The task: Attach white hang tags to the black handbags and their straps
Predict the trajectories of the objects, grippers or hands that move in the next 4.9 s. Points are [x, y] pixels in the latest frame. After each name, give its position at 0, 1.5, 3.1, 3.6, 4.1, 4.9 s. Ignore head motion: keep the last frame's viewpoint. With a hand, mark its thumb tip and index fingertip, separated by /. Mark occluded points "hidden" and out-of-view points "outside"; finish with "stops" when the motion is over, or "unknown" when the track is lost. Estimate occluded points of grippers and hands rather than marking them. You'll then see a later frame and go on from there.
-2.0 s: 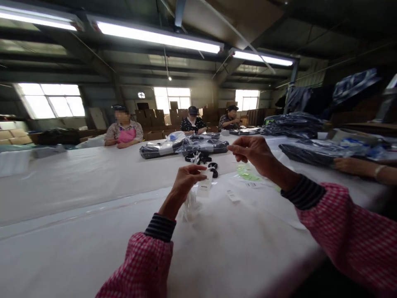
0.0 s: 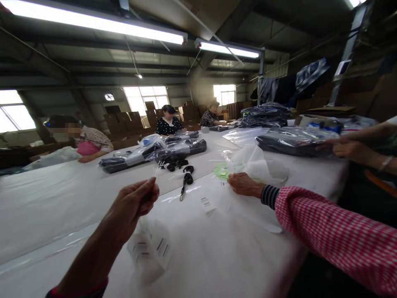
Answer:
bunch of white hang tags on strings: [149, 242] [146, 250] hidden [165, 230] [130, 247] [135, 240]
white hang tag: [223, 184] [183, 159] hidden hidden hidden hidden
left hand: [160, 179]/[157, 194] [163, 184]/[168, 192] unknown
right hand: [235, 186]/[233, 188] [189, 167]/[194, 159] [151, 198]/[163, 200] [221, 197]/[220, 198] [263, 197]/[262, 195] [213, 201]/[214, 206]

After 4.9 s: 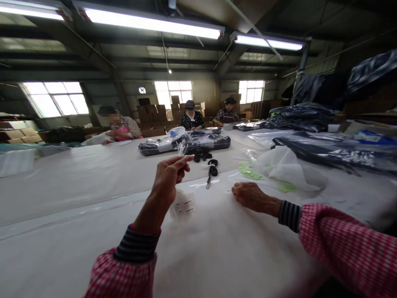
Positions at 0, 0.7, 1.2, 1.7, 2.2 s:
bunch of white hang tags on strings: [182, 204] [195, 209] [186, 207] [184, 196] [198, 218]
white hang tag: [230, 190] [212, 168] [207, 169] [224, 194] [240, 215]
translucent white plastic bag: [285, 169] [285, 169] [285, 169] [285, 169] [290, 160]
left hand: [192, 158]/[194, 159] [207, 164]/[204, 169] [202, 165]/[197, 169] [226, 188]/[224, 194] [239, 224]/[240, 227]
right hand: [238, 192]/[239, 197] [219, 177]/[219, 181] [236, 183]/[234, 186] [298, 194]/[294, 174] [294, 156]/[293, 157]

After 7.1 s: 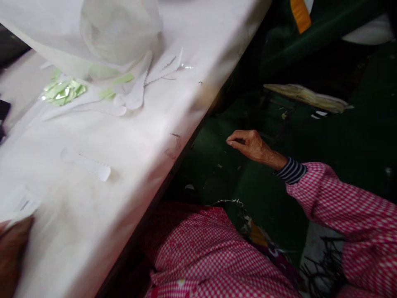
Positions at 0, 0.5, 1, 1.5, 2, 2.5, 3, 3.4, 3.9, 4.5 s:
white hang tag: hidden outside [35, 209] [19, 213] [0, 218] outside hidden hidden hidden outside
right hand: [229, 143]/[228, 147] [163, 156]/[149, 162] [16, 86]/[29, 90] [74, 72]/[77, 69] [59, 87]/[49, 77] [43, 144]/[46, 145] outside/[6, 224] [58, 231]/[68, 236] [7, 219]/[15, 211] [29, 217]/[26, 219]

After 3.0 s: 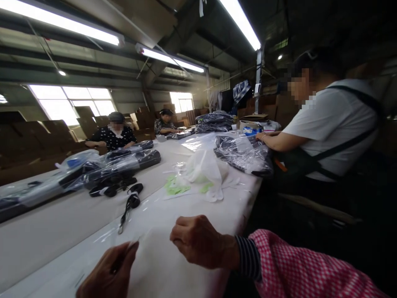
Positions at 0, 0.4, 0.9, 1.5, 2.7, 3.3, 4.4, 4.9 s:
bunch of white hang tags on strings: [81, 280] outside outside outside outside outside outside outside
white hang tag: hidden hidden hidden [102, 248] [125, 274] [178, 211] [153, 242] [117, 263]
left hand: [135, 247]/[131, 246] [119, 249]/[117, 251] [97, 254]/[100, 258] [89, 256]/[91, 261] [115, 257]/[116, 267] [109, 249]/[125, 254] [102, 244]/[127, 250] [111, 256]/[115, 255]
right hand: [175, 242]/[173, 245] [182, 268]/[183, 278] [162, 247]/[162, 244] [160, 255]/[159, 255] [133, 277]/[145, 273] [183, 227]/[192, 217] [161, 251]/[174, 258] [137, 267]/[150, 268]

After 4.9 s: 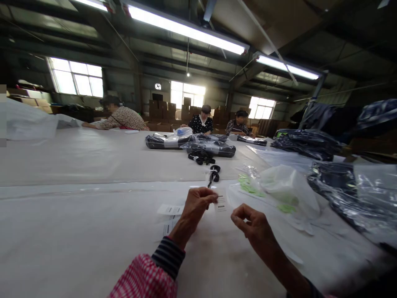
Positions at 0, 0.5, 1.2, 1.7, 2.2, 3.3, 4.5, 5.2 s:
bunch of white hang tags on strings: [171, 219] [171, 218] [172, 218] [173, 217] [175, 218] [197, 214] [194, 222] [210, 221]
white hang tag: [221, 204] [220, 203] [219, 202] [220, 204] [219, 208] [224, 225] [202, 232] [214, 227]
left hand: [220, 197]/[219, 198] [220, 197]/[219, 200] [219, 196]/[219, 198] [223, 190]/[222, 202] [224, 196]/[224, 201] [222, 191]/[219, 187] [209, 182]/[206, 174] [211, 195]/[209, 198]
right hand: [231, 217]/[237, 225] [227, 217]/[229, 223] [227, 213]/[228, 219] [223, 208]/[225, 213] [223, 201]/[225, 207] [216, 171]/[218, 179] [203, 214]/[203, 216] [221, 185]/[216, 188]

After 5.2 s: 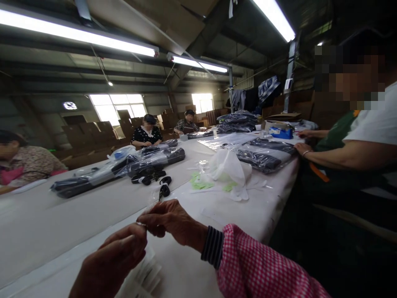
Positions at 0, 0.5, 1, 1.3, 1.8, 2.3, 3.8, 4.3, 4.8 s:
bunch of white hang tags on strings: [141, 273] [132, 280] [125, 266] [105, 270] [72, 296] [86, 290] [105, 280] [104, 283] [101, 286]
white hang tag: [149, 277] [142, 286] [137, 277] [120, 273] [89, 279] [101, 284] [114, 277] stops
left hand: [135, 240]/[139, 241] [150, 222]/[148, 227] [137, 220]/[135, 224] [107, 220]/[106, 222] [56, 240]/[54, 241] [79, 232]/[82, 232] [103, 229]/[102, 232] stops
right hand: [140, 221]/[141, 225] [147, 213]/[151, 218] [149, 215]/[152, 211] [182, 219]/[181, 216] [220, 221]/[219, 218] [217, 182]/[212, 181] [216, 180]/[218, 182] [213, 165]/[213, 168] [210, 163]/[210, 165]

